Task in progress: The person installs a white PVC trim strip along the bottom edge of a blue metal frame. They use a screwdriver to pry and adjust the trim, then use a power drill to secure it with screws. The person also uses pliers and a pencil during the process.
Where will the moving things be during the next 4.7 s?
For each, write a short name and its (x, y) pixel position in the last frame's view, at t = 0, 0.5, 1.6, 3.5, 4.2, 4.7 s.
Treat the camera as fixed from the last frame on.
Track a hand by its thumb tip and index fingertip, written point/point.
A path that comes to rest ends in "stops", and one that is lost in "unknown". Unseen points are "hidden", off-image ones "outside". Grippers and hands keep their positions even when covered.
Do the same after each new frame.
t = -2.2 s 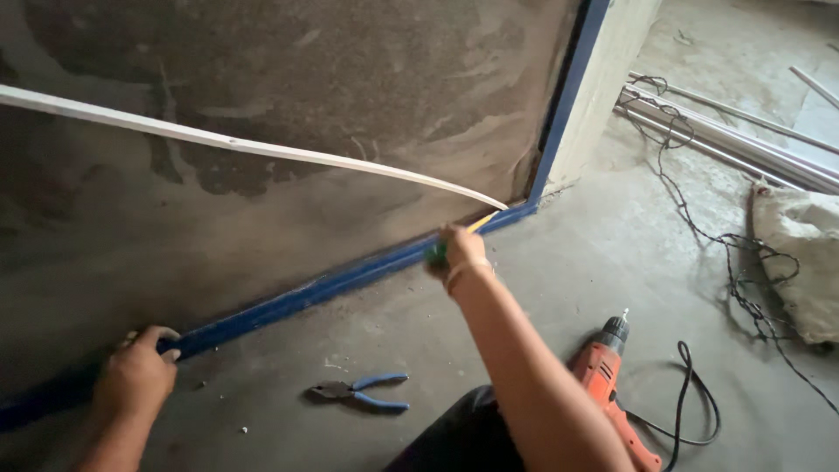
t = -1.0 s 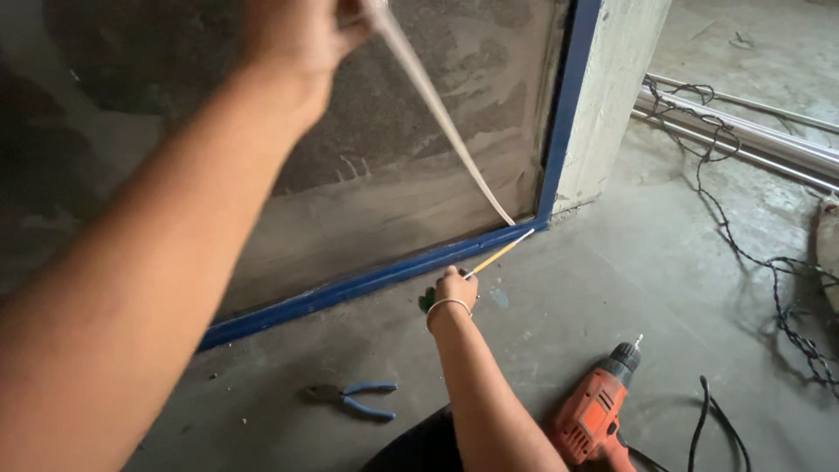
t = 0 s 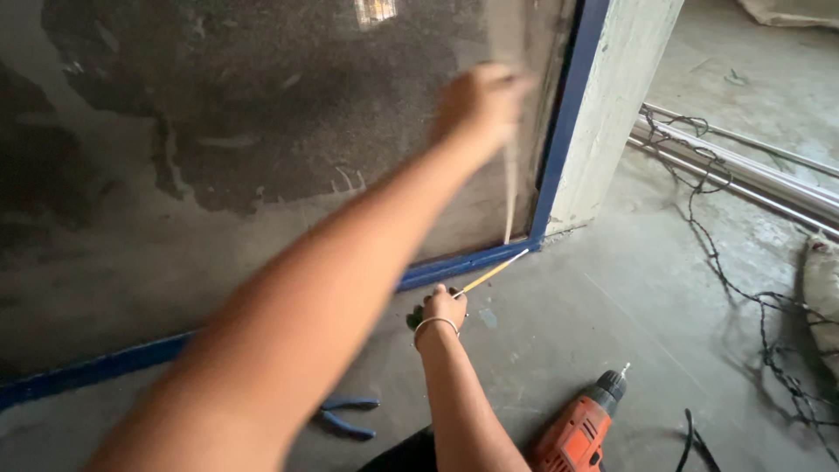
white PVC trim strip: (506, 66) (267, 329) (633, 266) (567, 92) (567, 92) (535, 110)
green-handled screwdriver with yellow shaft: (469, 287) (471, 291) (469, 293) (500, 297) (490, 301) (486, 301)
blue metal frame with glass pane: (282, 164) (282, 164) (282, 164) hidden (260, 165) (260, 165)
left hand: (528, 86)/(520, 86) (317, 298)/(327, 298) (734, 307)/(737, 305) unknown
right hand: (436, 284)/(444, 285) (444, 290)/(449, 290) (442, 287)/(450, 287) (471, 292)/(475, 289) (467, 294)/(466, 293) (464, 297)/(463, 296)

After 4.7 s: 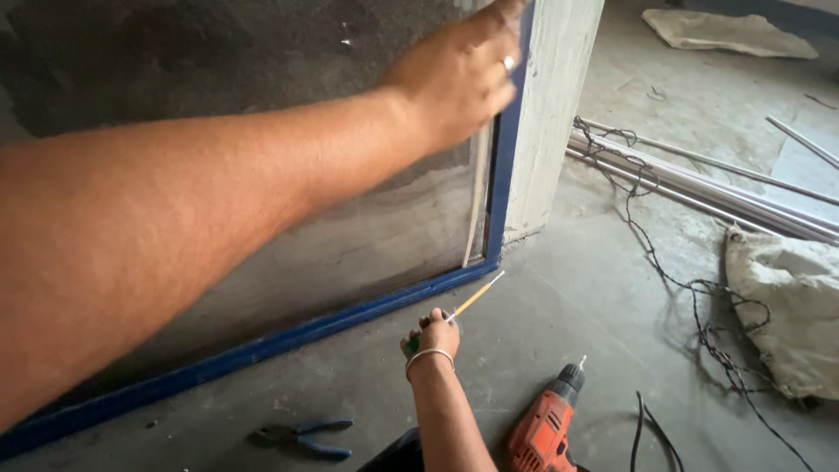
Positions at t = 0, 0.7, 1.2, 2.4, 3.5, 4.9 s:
white PVC trim strip: (486, 131) (278, 233) (279, 311) (310, 373) (254, 296) (427, 297)
green-handled screwdriver with yellow shaft: (458, 312) (457, 310) (453, 312) (456, 316) (514, 385) (514, 385)
blue metal frame with glass pane: (288, 249) (288, 249) (288, 249) (288, 249) (301, 206) (351, 228)
left hand: (463, 101)/(471, 73) (275, 242)/(255, 243) (268, 321)/(251, 333) (297, 384)/(278, 412) (384, 286)/(372, 280) (423, 300)/(396, 312)
right hand: (436, 310)/(435, 310) (439, 309)/(436, 308) (439, 311)/(436, 310) (442, 316)/(438, 317) (517, 236)/(533, 235) (512, 249)/(516, 248)

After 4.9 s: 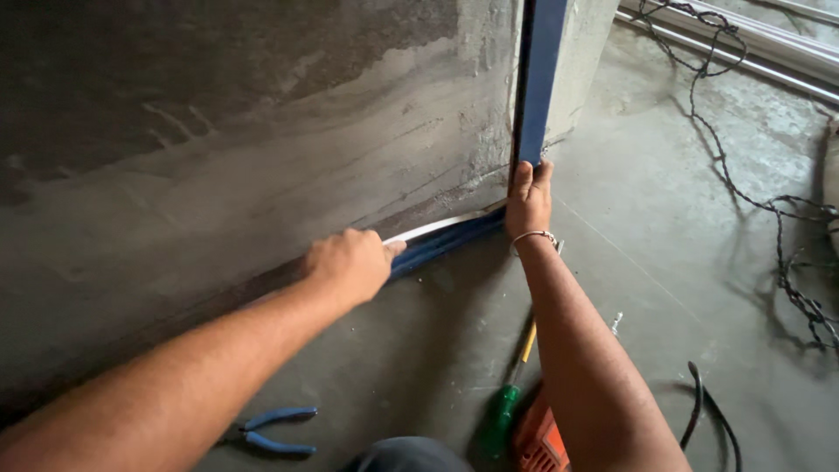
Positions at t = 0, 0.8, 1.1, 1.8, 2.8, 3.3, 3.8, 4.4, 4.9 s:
white PVC trim strip: (413, 235) (422, 259) (261, 331) (744, 25) (197, 283) outside outside hidden hidden
green-handled screwdriver with yellow shaft: (524, 357) (524, 357) (524, 357) (524, 357) (524, 357) hidden hidden (508, 311) (344, 294)
blue metal frame with glass pane: (269, 157) (258, 157) (251, 154) (265, 137) (205, 157) (3, 172) stops
left hand: (402, 244)/(370, 259) (415, 270)/(391, 297) (406, 257)/(378, 274) (580, 152)/(582, 128) (161, 318)/(126, 309) unknown

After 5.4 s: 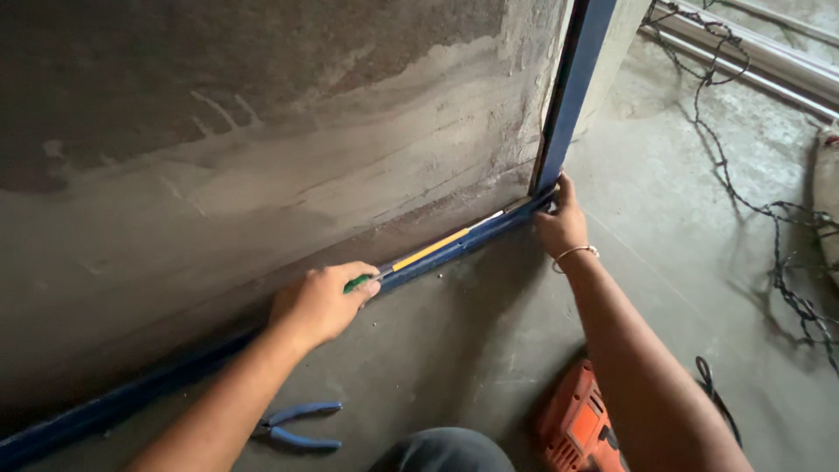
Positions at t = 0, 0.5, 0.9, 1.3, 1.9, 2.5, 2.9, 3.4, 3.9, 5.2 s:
green-handled screwdriver with yellow shaft: (404, 262) (405, 260) (422, 235) (413, 248) (442, 185) (407, 243) (423, 170) (161, 362) (11, 372) (151, 369)
blue metal frame with glass pane: (282, 157) (302, 159) (304, 150) (310, 136) (306, 120) (316, 129) (288, 118) (0, 213) outside outside
left hand: (376, 285)/(372, 273) (372, 280)/(375, 269) (378, 268)/(383, 237) (352, 261)/(349, 252) (386, 165)/(392, 164) (367, 281)/(370, 272) (401, 153)/(403, 155) (116, 360)/(107, 359) outside (23, 396)/(16, 410)
right hand: (540, 216)/(560, 175) (531, 213)/(556, 177) (531, 214)/(556, 176) (532, 216)/(556, 180) (534, 218)/(559, 181) (537, 219)/(561, 181) (534, 222)/(557, 186) (378, 295)/(385, 240) (356, 267)/(359, 252) (353, 269)/(347, 252)

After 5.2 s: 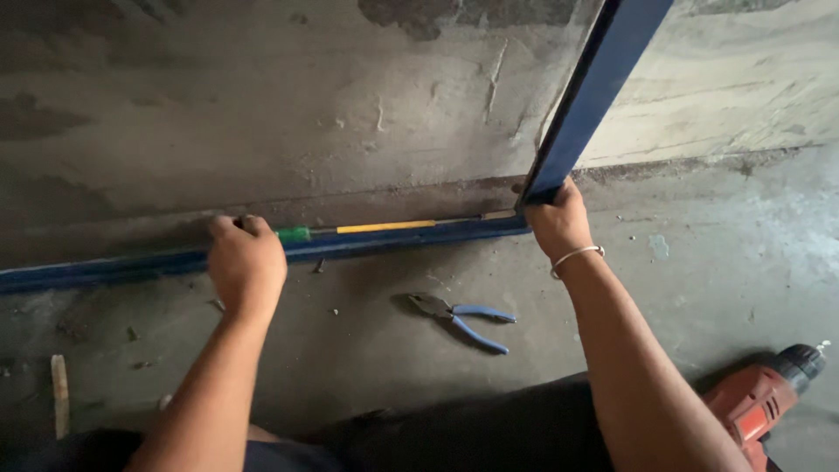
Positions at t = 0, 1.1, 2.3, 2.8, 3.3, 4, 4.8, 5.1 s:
green-handled screwdriver with yellow shaft: (347, 229) (344, 206) (541, 163) (654, 183) (621, 142) (649, 132) (622, 112) (594, 150)
blue-handled pliers: (456, 316) (456, 316) (456, 316) (458, 317) outside outside (776, 85) (632, 279)
blue metal frame with glass pane: (282, 125) (302, 107) (315, 112) (152, 116) stops
left hand: (251, 215)/(237, 224) (206, 156)/(243, 165) (570, 62)/(556, 68) (703, 187)/(650, 173) (668, 137)/(633, 133) (672, 130)/(675, 130) (632, 113)/(642, 106) (599, 153)/(585, 142)
right hand: (526, 202)/(526, 184) (528, 199)/(523, 183) (516, 188)/(514, 177) (466, 314)/(471, 278) outside outside (723, 141)/(718, 134) (611, 257)/(625, 247)

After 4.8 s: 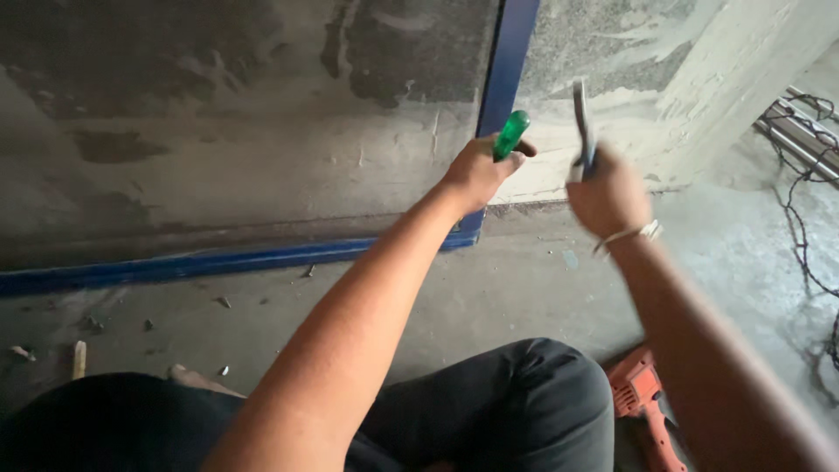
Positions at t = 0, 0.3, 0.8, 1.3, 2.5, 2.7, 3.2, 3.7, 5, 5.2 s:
green-handled screwdriver with yellow shaft: (502, 151) (489, 172) (481, 184) (501, 254) (522, 210) (522, 210) (522, 210) (522, 210) (566, 201) (564, 199)
blue-handled pliers: (585, 138) (557, 294) (547, 260) stops
blue metal frame with glass pane: (243, 138) (243, 138) (257, 134) (269, 139) (289, 132) (296, 137) (287, 137) (289, 137) (266, 139) (270, 141)
left hand: (521, 158)/(529, 155) (505, 185)/(499, 180) (418, 237)/(421, 233) (425, 243)/(419, 229) (443, 231)/(432, 224) (452, 235)/(439, 224) (449, 231)/(441, 223) (444, 230)/(440, 222) (433, 233)/(428, 221) (433, 234)/(426, 223)
right hand: (583, 178)/(582, 175) (544, 281)/(556, 275) (474, 146)/(473, 155) (552, 330)/(525, 305) (513, 262)/(512, 239) (490, 199)/(497, 181) (466, 208)/(471, 191) (462, 209)/(471, 193) (576, 202)/(596, 198) (572, 202)/(595, 196)

